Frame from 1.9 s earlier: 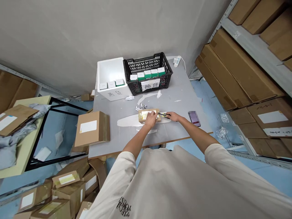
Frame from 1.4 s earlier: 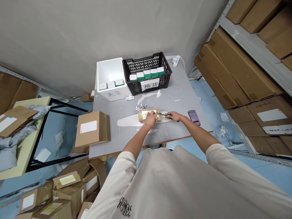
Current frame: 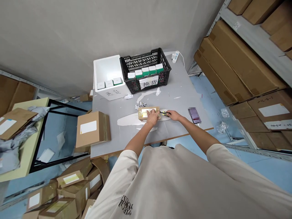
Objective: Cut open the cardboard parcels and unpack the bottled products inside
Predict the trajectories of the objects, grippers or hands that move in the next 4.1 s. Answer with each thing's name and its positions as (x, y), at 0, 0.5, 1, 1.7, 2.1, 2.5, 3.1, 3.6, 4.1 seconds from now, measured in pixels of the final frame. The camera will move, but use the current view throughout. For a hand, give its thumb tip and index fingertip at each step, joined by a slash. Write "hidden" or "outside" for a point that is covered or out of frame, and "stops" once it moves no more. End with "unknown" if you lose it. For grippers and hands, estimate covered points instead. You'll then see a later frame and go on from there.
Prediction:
black and yellow utility knife: (165, 113) (166, 112) (168, 113) (163, 114) (165, 112) (174, 107) (177, 110) (174, 110) (165, 115)
left hand: (158, 118)/(159, 113) (158, 118)/(159, 112) (153, 113)/(155, 108) (152, 113)/(155, 107) (152, 113)/(154, 107) (153, 112)/(154, 107) (145, 121)/(145, 114) (145, 121)/(145, 116) (142, 122)/(138, 112)
right hand: (168, 114)/(166, 115) (168, 113)/(167, 114) (169, 115)/(167, 112) (168, 117)/(165, 113) (167, 116)/(165, 112) (175, 112)/(176, 107) (175, 116)/(178, 113) (169, 111)/(170, 108) (159, 113)/(157, 108)

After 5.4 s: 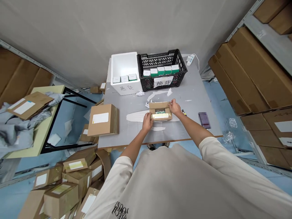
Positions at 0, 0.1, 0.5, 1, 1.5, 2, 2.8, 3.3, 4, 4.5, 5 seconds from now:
green and white product box: (160, 112) (160, 112) (160, 112) (160, 112) (160, 112) (160, 112) (156, 113) stops
left hand: (152, 120)/(152, 113) (152, 119)/(153, 113) (154, 119)/(154, 117) (153, 122)/(157, 118) (151, 122)/(150, 114) (153, 122)/(153, 107) stops
right hand: (169, 104)/(170, 102) (170, 106)/(168, 104) (168, 108)/(167, 108) (164, 114)/(167, 106) (166, 114)/(167, 106) (173, 111)/(172, 108) (155, 120)/(152, 121) (156, 118)/(155, 116) (158, 118)/(155, 114) (157, 113)/(155, 113) (159, 117)/(155, 113)

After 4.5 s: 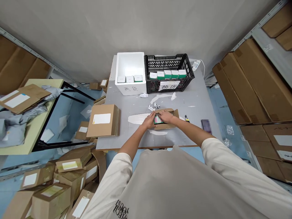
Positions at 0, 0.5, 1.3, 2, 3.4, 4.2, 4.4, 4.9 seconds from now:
small cardboard parcel: (164, 119) (164, 119) (165, 120) (164, 122) (155, 115) (152, 115) (149, 114) (138, 112)
green and white product box: (162, 119) (162, 118) (161, 118) (165, 113) (181, 115) stops
left hand: (156, 127)/(157, 112) (156, 127)/(157, 112) (157, 127)/(156, 112) (157, 127)/(157, 111) (148, 123)/(150, 116) (146, 123)/(149, 123) (142, 123)/(145, 122) (131, 121)/(134, 119)
right hand: (161, 118)/(159, 118) (163, 121)/(158, 117) (167, 122)/(161, 114) (167, 118)/(168, 108) (179, 121)/(182, 112) (165, 120)/(162, 116) (161, 120)/(159, 117) (150, 117)/(147, 115)

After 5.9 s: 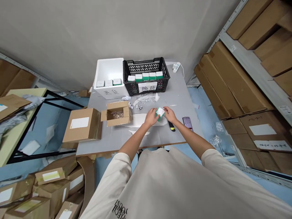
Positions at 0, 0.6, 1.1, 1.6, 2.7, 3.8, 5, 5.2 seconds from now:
green and white product box: (160, 114) (154, 120) (156, 120) (154, 115) stops
left hand: (159, 115)/(158, 109) (150, 130)/(149, 120) (154, 123)/(152, 115) (149, 119)/(147, 110) (151, 122)/(151, 110) (153, 123)/(151, 111) (154, 123)/(153, 119) (154, 123)/(152, 119)
right hand: (166, 111)/(163, 107) (163, 121)/(161, 119) (158, 120)/(159, 117) (155, 114)/(156, 108) (158, 121)/(155, 115) (158, 111)/(157, 109) (160, 116)/(157, 116) (156, 119)/(157, 117)

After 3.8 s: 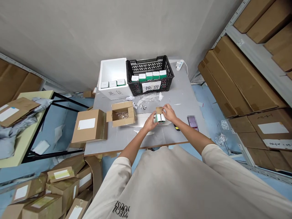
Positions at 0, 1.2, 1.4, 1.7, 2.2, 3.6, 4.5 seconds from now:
pale green bottle: hidden (159, 117) (159, 117) (158, 116) (158, 117) (165, 108) (161, 104)
left hand: (158, 123)/(156, 111) (159, 123)/(157, 119) (159, 123)/(157, 119) (159, 123)/(157, 116) (159, 124)/(157, 112) (167, 114)/(163, 108) (163, 110)/(159, 101)
right hand: (163, 111)/(161, 109) (164, 116)/(162, 116) (160, 119)/(162, 117) (158, 120)/(161, 117) (158, 121)/(160, 117) (169, 100)/(169, 98) (163, 105)/(163, 102)

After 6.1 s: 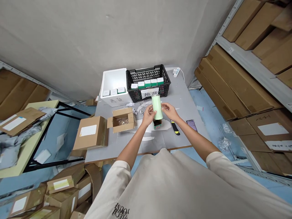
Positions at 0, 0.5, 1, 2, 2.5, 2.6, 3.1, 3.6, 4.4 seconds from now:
pale green bottle: (157, 108) (157, 109) (156, 109) (158, 113) (156, 113) (157, 114) (157, 120) (157, 123) hidden
left hand: (157, 110)/(153, 104) (155, 109)/(156, 110) (160, 115)/(155, 107) (153, 122)/(152, 119) (153, 123)/(150, 120) (152, 124)/(150, 120) (150, 125)/(149, 121) (151, 125)/(149, 121) (154, 123)/(151, 117)
right hand: (162, 109)/(161, 105) (161, 109)/(159, 105) (159, 109)/(160, 98) (160, 111)/(162, 100) (160, 111)/(162, 100) (160, 112)/(162, 102) (160, 123)/(155, 112) (158, 127)/(156, 119) (161, 122)/(160, 116)

